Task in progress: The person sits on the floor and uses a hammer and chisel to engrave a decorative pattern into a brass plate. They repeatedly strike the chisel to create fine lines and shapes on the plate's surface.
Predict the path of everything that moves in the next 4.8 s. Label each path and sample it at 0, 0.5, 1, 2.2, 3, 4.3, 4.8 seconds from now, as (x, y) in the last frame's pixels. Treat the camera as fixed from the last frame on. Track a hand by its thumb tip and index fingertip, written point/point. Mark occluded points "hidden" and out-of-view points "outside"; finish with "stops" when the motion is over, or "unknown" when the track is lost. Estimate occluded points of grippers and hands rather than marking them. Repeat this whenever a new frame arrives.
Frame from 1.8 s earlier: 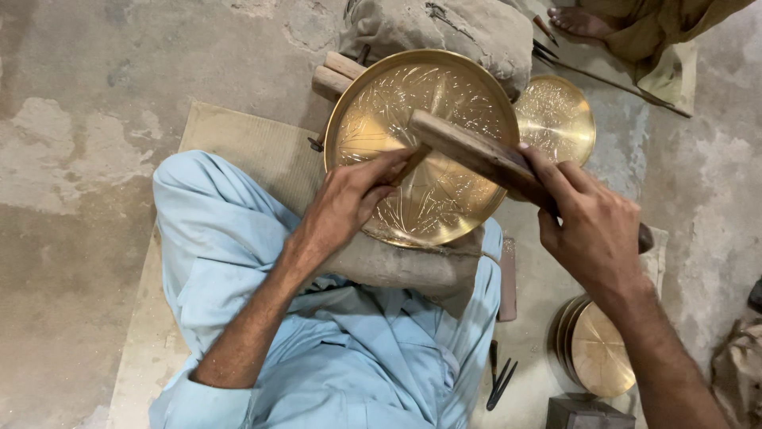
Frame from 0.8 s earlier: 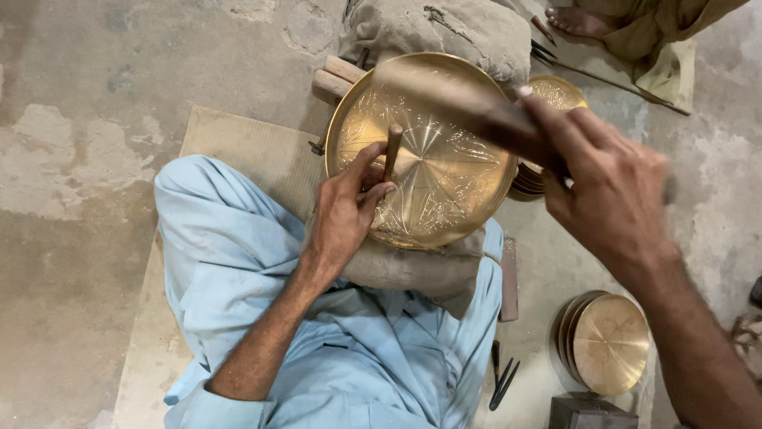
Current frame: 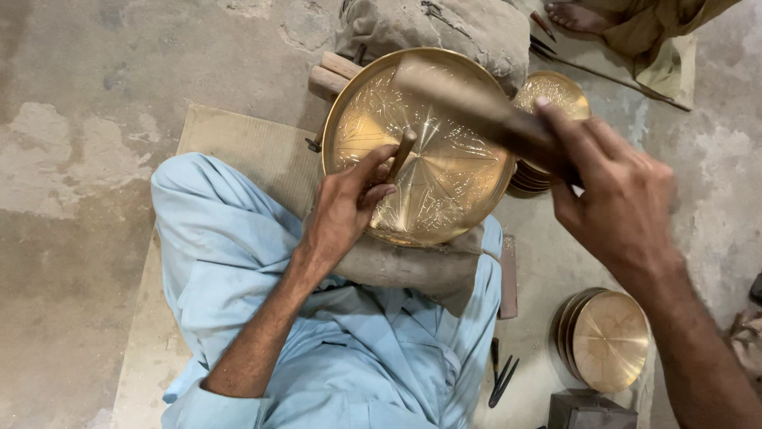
wooden striking stick: (524, 133) (516, 129) (520, 135) (543, 169) (515, 118) (543, 154) (537, 175)
small engraving chisel: (400, 160) (385, 158) (383, 160) (381, 161) (390, 161) (393, 162) (413, 165)
left hand: (393, 187)/(395, 146) (390, 186)/(380, 146) (389, 183)/(376, 143) (388, 186)/(373, 145) (392, 187)/(382, 145) (392, 187)/(386, 146) (399, 194)/(410, 150)
right hand: (556, 165)/(550, 106) (549, 161)/(538, 99) (555, 161)/(539, 96) (566, 189)/(530, 141) (541, 167)/(541, 95) (563, 172)/(519, 118) (562, 200)/(538, 143)

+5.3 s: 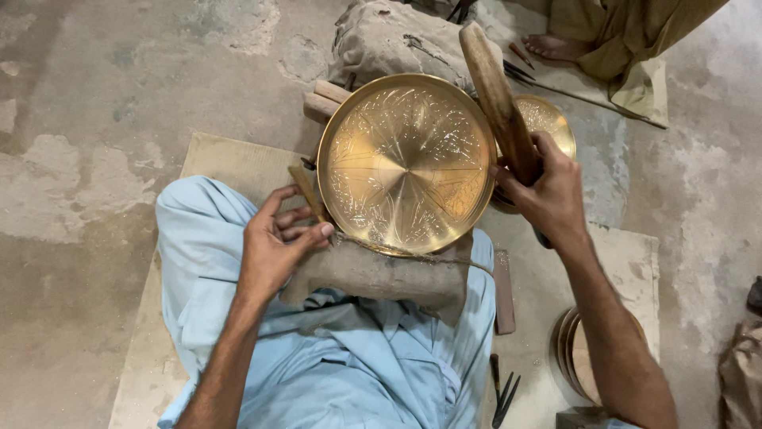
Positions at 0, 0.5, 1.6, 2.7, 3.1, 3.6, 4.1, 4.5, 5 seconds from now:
wooden striking stick: (510, 131) (482, 189) (458, 102) (425, 83) (458, 100) (479, 103) (448, 77) (475, 106) (489, 109)
small engraving chisel: (310, 197) (328, 144) (341, 140) (331, 146) (339, 146) (341, 143) (341, 143) (336, 150) (339, 152)
large rimmed brass plate: (406, 164) (402, 170) (385, 169) stops
left hand: (326, 227)/(305, 186) (345, 180)/(320, 137) (349, 165)/(332, 128) (351, 164)/(328, 144) (351, 166)/(333, 136) (349, 167)/(332, 130) (349, 165)/(334, 130) (354, 166)/(335, 147) (353, 166)/(334, 147)
right hand: (494, 172)/(517, 140) (463, 224)/(479, 198) (488, 130)/(459, 73) (458, 124)/(428, 50) (486, 119)/(452, 62) (513, 129)/(465, 74) (491, 121)/(468, 44) (493, 123)/(440, 77) (491, 116)/(437, 87)

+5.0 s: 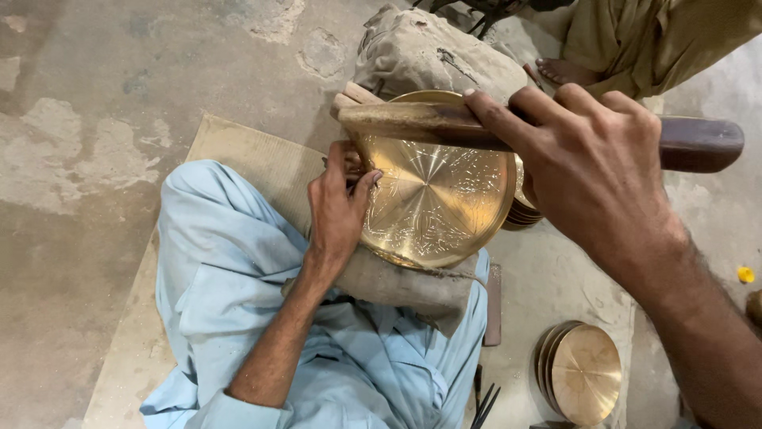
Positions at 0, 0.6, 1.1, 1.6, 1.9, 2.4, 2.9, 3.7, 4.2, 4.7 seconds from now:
wooden striking stick: (536, 131) (549, 132) (541, 134) (540, 140) (541, 139) (540, 134) (533, 134) (521, 124) (520, 139) (544, 149)
left hand: (378, 169)/(360, 147) (377, 173)/(367, 137) (380, 172)/(368, 137) (383, 176)/(372, 139) (382, 174)/(370, 134) (380, 172)/(368, 131) (381, 173)/(364, 144) (374, 175)/(365, 143) (381, 175)/(364, 150) (380, 180)/(371, 139)
right hand: (536, 138)/(486, 101) (547, 145)/(501, 98) (544, 145)/(495, 95) (542, 153)/(501, 105) (550, 167)/(518, 109) (554, 150)/(508, 100) (549, 160)/(498, 104) (546, 151)/(513, 86) (534, 156)/(499, 100) (558, 170)/(513, 117)

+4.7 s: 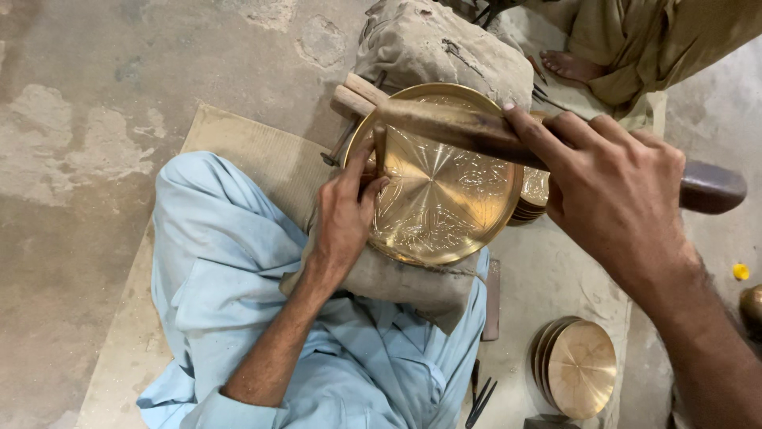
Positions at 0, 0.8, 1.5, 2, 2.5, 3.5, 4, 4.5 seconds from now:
wooden striking stick: (554, 149) (502, 128) (531, 227) (580, 167) (555, 306) (533, 256) (583, 262) (570, 271)
small engraving chisel: (380, 154) (379, 155) (183, 162) (287, 170) (437, 195) (473, 223) stops
left hand: (385, 178)/(377, 136) (382, 182)/(369, 146) (223, 176)/(158, 151) (312, 199)/(282, 148) (428, 225)/(445, 170) (444, 232)/(483, 214) (450, 234)/(484, 215) (444, 229)/(481, 216)
right hand: (567, 170)/(523, 116) (528, 171)/(513, 106) (496, 246)/(508, 238) (531, 192)/(556, 183) (504, 295)/(521, 291) (512, 290)/(532, 288) (536, 282)/(557, 279) (529, 286)/(547, 278)

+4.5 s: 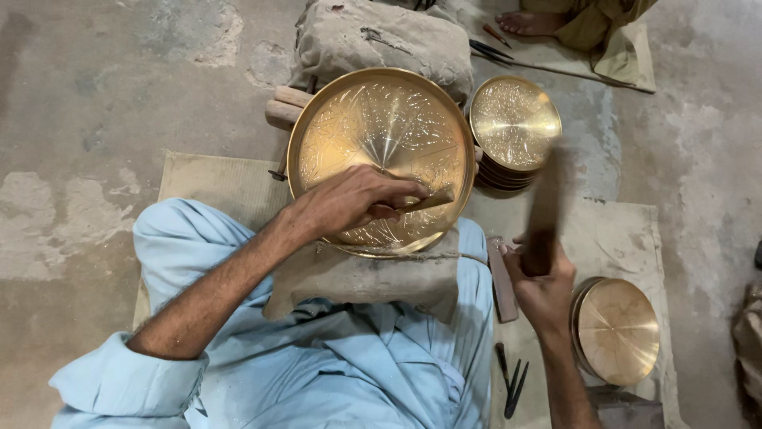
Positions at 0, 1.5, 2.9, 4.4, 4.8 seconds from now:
wooden striking stick: (543, 226) (492, 208) (506, 218) (456, 139) (431, 121)
small engraving chisel: (425, 203) (422, 194) (416, 194) (341, 165) (339, 165)
left hand: (397, 214)/(428, 192) (394, 209)/(424, 182) (390, 213)/(418, 182) (358, 178)/(338, 161) (356, 178)/(335, 158)
right hand: (506, 252)/(522, 239) (512, 241)/(519, 214) (507, 257)/(523, 223) (493, 181)/(489, 120) (452, 131)/(402, 85)

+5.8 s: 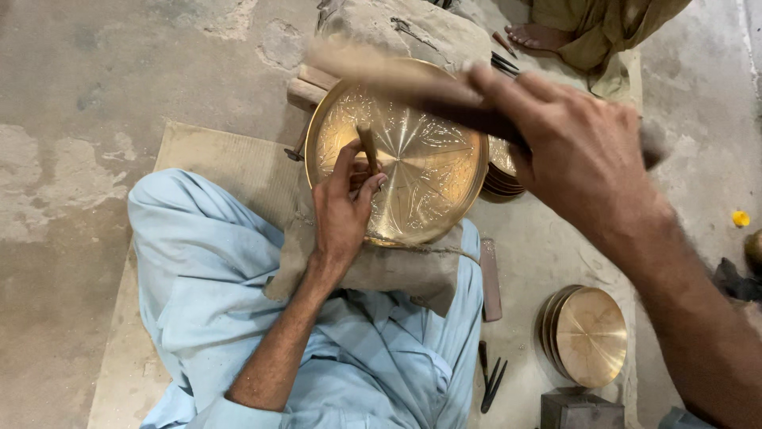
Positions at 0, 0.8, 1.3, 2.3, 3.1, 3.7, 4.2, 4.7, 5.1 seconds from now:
wooden striking stick: (479, 105) (489, 113) (490, 92) (511, 126) (524, 143) (525, 138) (524, 139) (531, 149) (507, 108)
small engraving chisel: (370, 153) (368, 156) (377, 156) (379, 160) (381, 164) (380, 164) (379, 167) (388, 165) (380, 168)
left hand: (381, 177)/(366, 143) (380, 178)/(365, 149) (384, 179)/(373, 143) (386, 185)/(373, 149) (387, 187)/(376, 151) (388, 190)/(377, 153) (390, 192)/(373, 158) (388, 192)/(381, 156) (389, 193)/(373, 155)
right hand: (507, 132)/(479, 71) (502, 128)/(472, 68) (516, 129)/(493, 66) (540, 159)/(513, 94) (536, 157)/(510, 96) (537, 159)/(505, 104) (536, 157)/(502, 104) (540, 166)/(515, 117) (541, 163)/(528, 96)

